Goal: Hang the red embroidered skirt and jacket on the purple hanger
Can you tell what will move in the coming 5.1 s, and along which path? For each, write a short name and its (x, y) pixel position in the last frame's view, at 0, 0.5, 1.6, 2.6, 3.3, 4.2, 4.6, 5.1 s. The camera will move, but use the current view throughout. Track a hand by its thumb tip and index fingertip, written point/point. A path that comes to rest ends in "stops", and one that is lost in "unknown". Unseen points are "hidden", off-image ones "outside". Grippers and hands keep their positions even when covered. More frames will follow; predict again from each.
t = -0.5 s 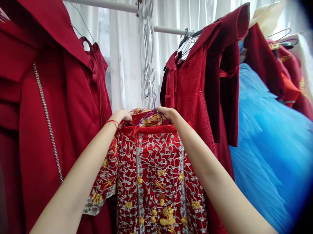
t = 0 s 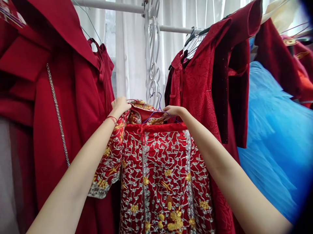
red and gold embroidered jacket: (117, 140) (139, 119) (151, 117) (159, 120) (160, 121) (164, 154) (166, 150) (167, 150)
red embroidered skirt: (165, 182) (166, 214) stops
left hand: (131, 106)/(128, 104) (134, 108)/(134, 102) (131, 111)/(128, 113) (121, 123)/(119, 122) (113, 125)/(112, 126) (146, 164)/(148, 164) (136, 165)/(132, 164) (123, 170)/(121, 169)

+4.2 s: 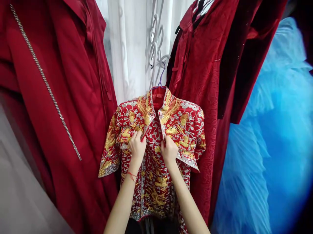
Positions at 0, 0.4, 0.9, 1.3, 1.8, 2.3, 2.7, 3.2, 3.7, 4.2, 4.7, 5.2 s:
red and gold embroidered jacket: (159, 127) (162, 123) (162, 124) (161, 122) (155, 127) (164, 133) (162, 123) (159, 114) (159, 111) (162, 110) (163, 109) (159, 105)
purple hanger: (160, 84) (160, 84) (160, 84) (160, 84) (160, 84) (160, 84) (160, 84) (160, 84) (160, 84) (160, 84) (160, 84) (162, 77)
left hand: (142, 135)/(143, 135) (133, 135)/(129, 134) (121, 140)/(119, 139) (119, 141)/(117, 140) (140, 149)/(143, 145) (147, 103)/(140, 95) (151, 97)/(143, 101) (149, 92)/(146, 98) (150, 92)/(149, 95) (151, 95)/(148, 99) (150, 93)/(148, 97) (149, 91)/(148, 95)
right hand: (165, 139)/(163, 140) (168, 145)/(167, 141) (190, 160)/(191, 153) (188, 159)/(182, 153) (161, 153)/(155, 152) (171, 105)/(181, 95) (166, 95)/(172, 98) (167, 91)/(171, 97) (167, 91)/(171, 98) (168, 96)/(171, 100) (169, 63)/(172, 59) (164, 50)/(164, 55)

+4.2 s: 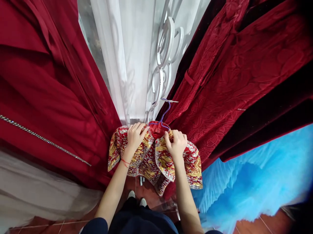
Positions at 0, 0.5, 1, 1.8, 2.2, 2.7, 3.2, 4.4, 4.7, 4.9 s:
red and gold embroidered jacket: (156, 151) (157, 154) (153, 151) (154, 149) (153, 149) (151, 145) (153, 147) stops
purple hanger: (161, 122) (161, 122) (162, 120) (164, 116) (162, 114) (158, 112) (163, 116) (161, 118) stops
left hand: (148, 127)/(146, 127) (147, 127)/(145, 127) (146, 126)/(145, 127) (149, 122)/(146, 124) (147, 119)/(145, 121) (145, 118)/(142, 120) (150, 120)/(147, 122) (147, 125)/(145, 124) (145, 128)/(140, 120) (142, 141)/(135, 138)
right hand: (166, 132)/(169, 135) (173, 112)/(178, 102) (170, 92)/(170, 93) (175, 98)/(172, 99) (167, 92)/(168, 95) (162, 88)/(167, 90) (169, 93)/(170, 90) (165, 127)/(168, 131) (166, 128)/(168, 130) (168, 137)/(172, 137)

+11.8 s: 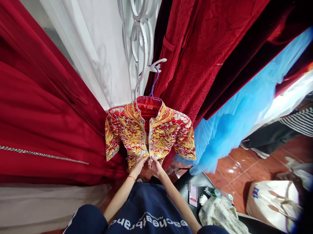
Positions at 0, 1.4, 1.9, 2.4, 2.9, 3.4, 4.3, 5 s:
left hand: (148, 157)/(147, 157) (157, 153)/(155, 158) (158, 152)/(157, 156) (155, 151)/(156, 153) (149, 154)/(151, 154) (138, 153)/(138, 155) (154, 169)/(153, 169) (156, 165)/(155, 166)
right hand: (150, 156)/(149, 160) (155, 157)/(154, 157) (158, 159)/(158, 159) (158, 161)/(159, 162) (152, 160)/(153, 160) (148, 160)/(149, 159) (154, 160)/(155, 160) (161, 164)/(161, 164)

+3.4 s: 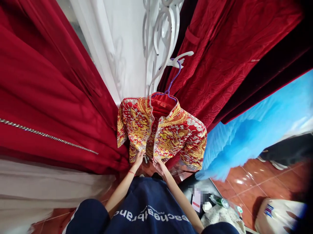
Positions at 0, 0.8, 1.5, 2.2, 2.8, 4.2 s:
left hand: (145, 150)/(145, 152) (160, 168)/(159, 167) (162, 164)/(161, 165) (160, 165)/(155, 164) (162, 166)/(158, 165) (166, 162)/(166, 162)
right hand: (154, 158)/(155, 157) (160, 159)/(162, 159) (167, 164)/(167, 164) (168, 160)/(167, 157) (165, 162)/(163, 159) (170, 161)/(169, 160)

